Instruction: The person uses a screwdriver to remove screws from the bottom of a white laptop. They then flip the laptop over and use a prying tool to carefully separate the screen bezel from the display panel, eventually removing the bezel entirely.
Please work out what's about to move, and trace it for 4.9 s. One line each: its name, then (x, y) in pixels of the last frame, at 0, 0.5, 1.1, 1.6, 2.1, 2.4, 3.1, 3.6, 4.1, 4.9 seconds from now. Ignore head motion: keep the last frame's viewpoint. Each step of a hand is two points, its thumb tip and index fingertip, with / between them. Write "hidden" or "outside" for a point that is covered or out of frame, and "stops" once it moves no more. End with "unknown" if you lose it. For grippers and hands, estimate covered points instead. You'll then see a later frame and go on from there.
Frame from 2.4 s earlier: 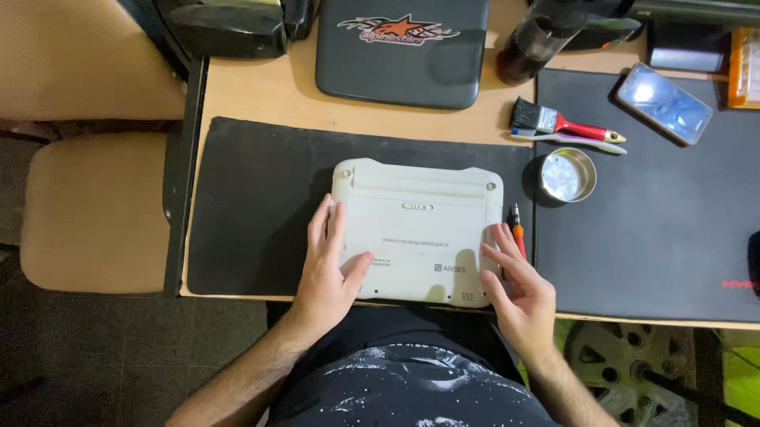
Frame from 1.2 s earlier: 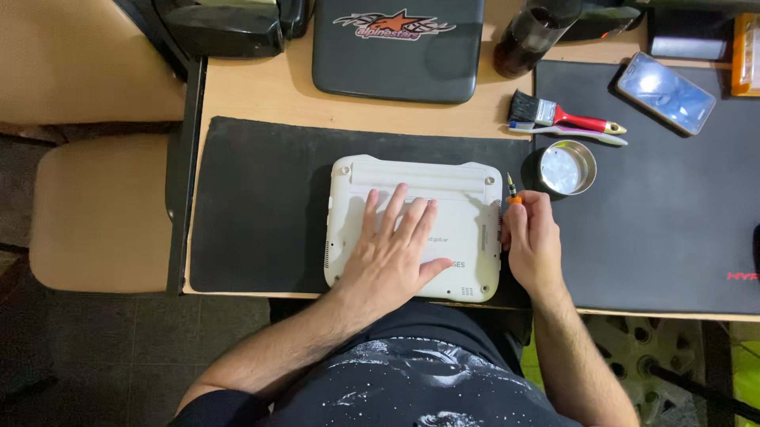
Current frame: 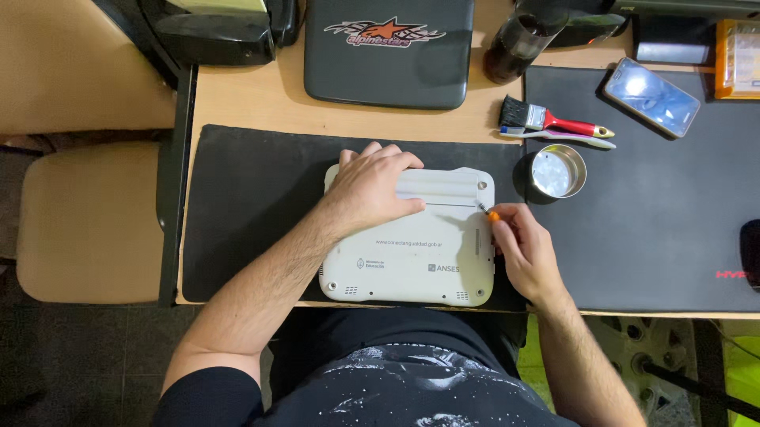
orange screwdriver: (493, 216) (454, 240) (446, 240) (449, 239) (496, 234) (521, 231) (510, 228) (509, 221) (510, 223) (501, 239)
white laptop battery: (413, 186) (412, 186) (411, 187) (413, 184) (386, 169) (310, 122) (235, 101) (237, 94) (255, 88) (253, 85)
left hand: (424, 206)/(419, 170) (427, 207)/(419, 172) (421, 207)/(419, 172) (419, 202)/(423, 172) (415, 174)/(413, 161) (310, 130)/(310, 111) (254, 120)/(250, 82) (242, 118)/(268, 76) (266, 106)/(284, 77) (345, 113)/(329, 65)
right hand: (501, 221)/(493, 214) (443, 232)/(439, 223) (439, 235)/(435, 230) (450, 232)/(432, 223) (482, 233)/(500, 241) (520, 229)/(528, 216) (509, 231)/(513, 214) (512, 228)/(513, 210) (510, 228)/(513, 210) (434, 146)/(453, 110)

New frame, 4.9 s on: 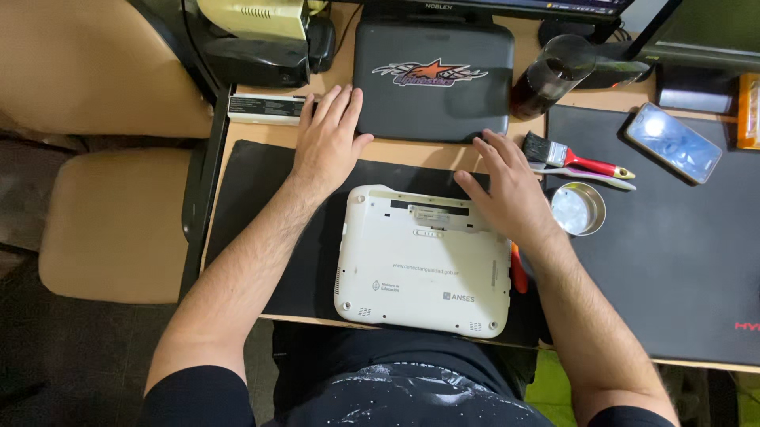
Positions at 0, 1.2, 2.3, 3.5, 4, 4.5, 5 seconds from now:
white laptop: (425, 261) (425, 261) (422, 267) (477, 250) (372, 294) (398, 271) (408, 274)
orange screwdriver: (518, 266) (518, 266) (542, 246) hidden (470, 237) (514, 247) (539, 289)
left hand: (370, 136)/(360, 91) (377, 206)/(367, 163) (428, 209)/(435, 205) (411, 173)/(440, 175) (315, 220)/(317, 175) (333, 215)/(349, 199) (342, 349)/(377, 277)
right hand: (455, 174)/(476, 141) (474, 216)/(474, 185) (541, 269)/(547, 259) (466, 234)/(474, 219) (433, 267)/(460, 236) (472, 271)/(503, 249) (499, 298)/(523, 293)

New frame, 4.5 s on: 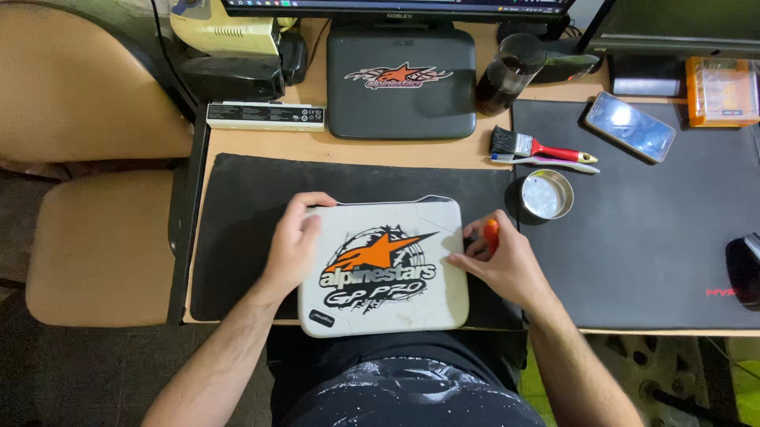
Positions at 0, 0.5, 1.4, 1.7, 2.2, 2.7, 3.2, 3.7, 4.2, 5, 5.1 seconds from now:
white laptop: (382, 267) (393, 268) (395, 213) (395, 214) (408, 271) (409, 322) (409, 322) (407, 330) stops
orange screwdriver: (490, 234) (517, 271) (510, 265) (511, 222) (507, 228) (498, 278) (496, 284) (483, 294) (504, 211) stops
left hand: (316, 218)/(331, 202) (334, 347)/(362, 273) (295, 126)/(316, 131) (312, 168)/(327, 155) (330, 205)/(335, 196) (338, 277)/(328, 288) (332, 304)/(327, 326) (330, 320)/(315, 344) (369, 195)/(359, 199) (371, 208)/(365, 211) (371, 208)/(365, 211)
right hand: (454, 261)/(482, 238) (482, 286)/(504, 278) (476, 283)/(500, 272) (477, 230)/(502, 224) (477, 233)/(500, 232) (475, 295)/(490, 289) (479, 306)/(490, 296) (472, 319)/(482, 310) (494, 213)/(487, 212) (488, 207)/(497, 209) (489, 207)/(497, 210)

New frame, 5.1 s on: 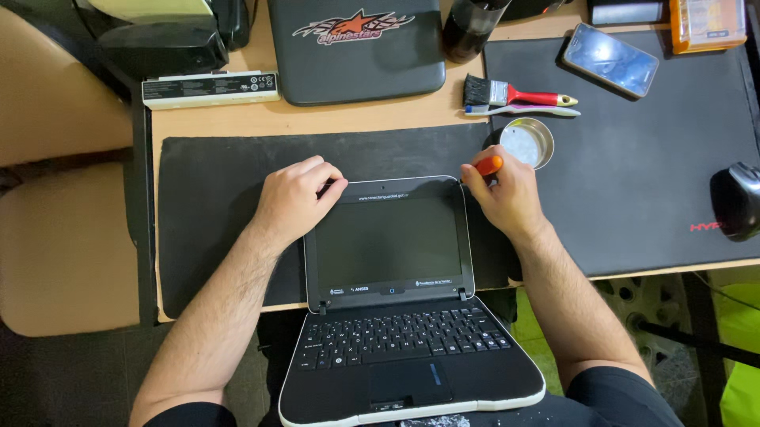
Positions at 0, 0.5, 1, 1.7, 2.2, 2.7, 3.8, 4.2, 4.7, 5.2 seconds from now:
orange screwdriver: (484, 167) (483, 169) (470, 168) (472, 164) (471, 168) (472, 162) (482, 158) (474, 159) (508, 131) (571, 121)
right hand: (467, 166)/(476, 167) (459, 174)/(478, 142) (473, 163)/(474, 147) (482, 152)/(477, 128) (475, 163)/(467, 158) (484, 141)/(452, 136) (476, 160)/(468, 147) (464, 173)/(460, 153) (489, 143)/(493, 130) (539, 133)/(541, 128)

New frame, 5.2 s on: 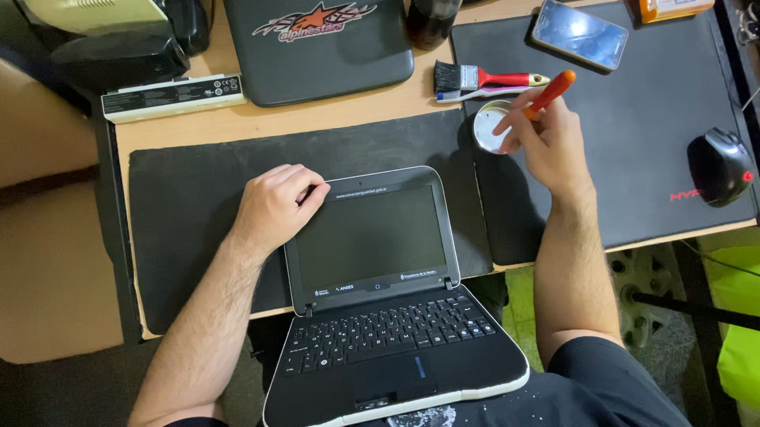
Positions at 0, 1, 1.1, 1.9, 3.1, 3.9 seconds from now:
orange screwdriver: (543, 100) (519, 138) (528, 121) (426, 149) (282, 175) (271, 177)
round metal tin: (499, 127) (498, 127) (501, 127) (485, 145) stops
left hand: (322, 181)/(316, 190) (323, 182)/(319, 190) (323, 180)/(318, 188) (279, 188)/(286, 188) (284, 193)/(280, 195) (285, 195)/(288, 188)
right hand: (512, 115)/(513, 109) (502, 153)/(521, 143) (510, 135)/(529, 134) (425, 162)/(430, 165) (284, 184)/(265, 157) (267, 175)/(260, 163)

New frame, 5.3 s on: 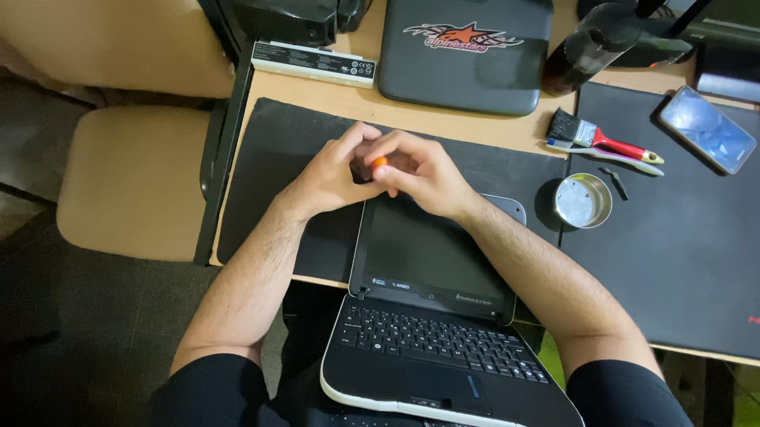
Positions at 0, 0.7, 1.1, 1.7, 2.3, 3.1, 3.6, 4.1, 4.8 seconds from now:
orange screwdriver: (378, 167) (376, 169) (381, 163) (388, 158) (413, 173) (577, 210) (541, 318) (525, 317) (524, 315)
left hand: (390, 187)/(387, 147) (385, 188)/(393, 141) (381, 186)/(390, 140) (380, 192)/(381, 180) (398, 167)/(393, 174) (449, 231)/(427, 235) (484, 313)/(495, 295) (478, 312)/(483, 299) (460, 305)/(457, 310)
right hand: (374, 171)/(366, 157) (383, 161)/(365, 159) (390, 152)/(368, 142) (394, 148)/(376, 138) (394, 187)/(398, 162) (570, 209)/(577, 205) (513, 322)/(523, 298) (501, 318)/(511, 304) (522, 334)/(509, 317)

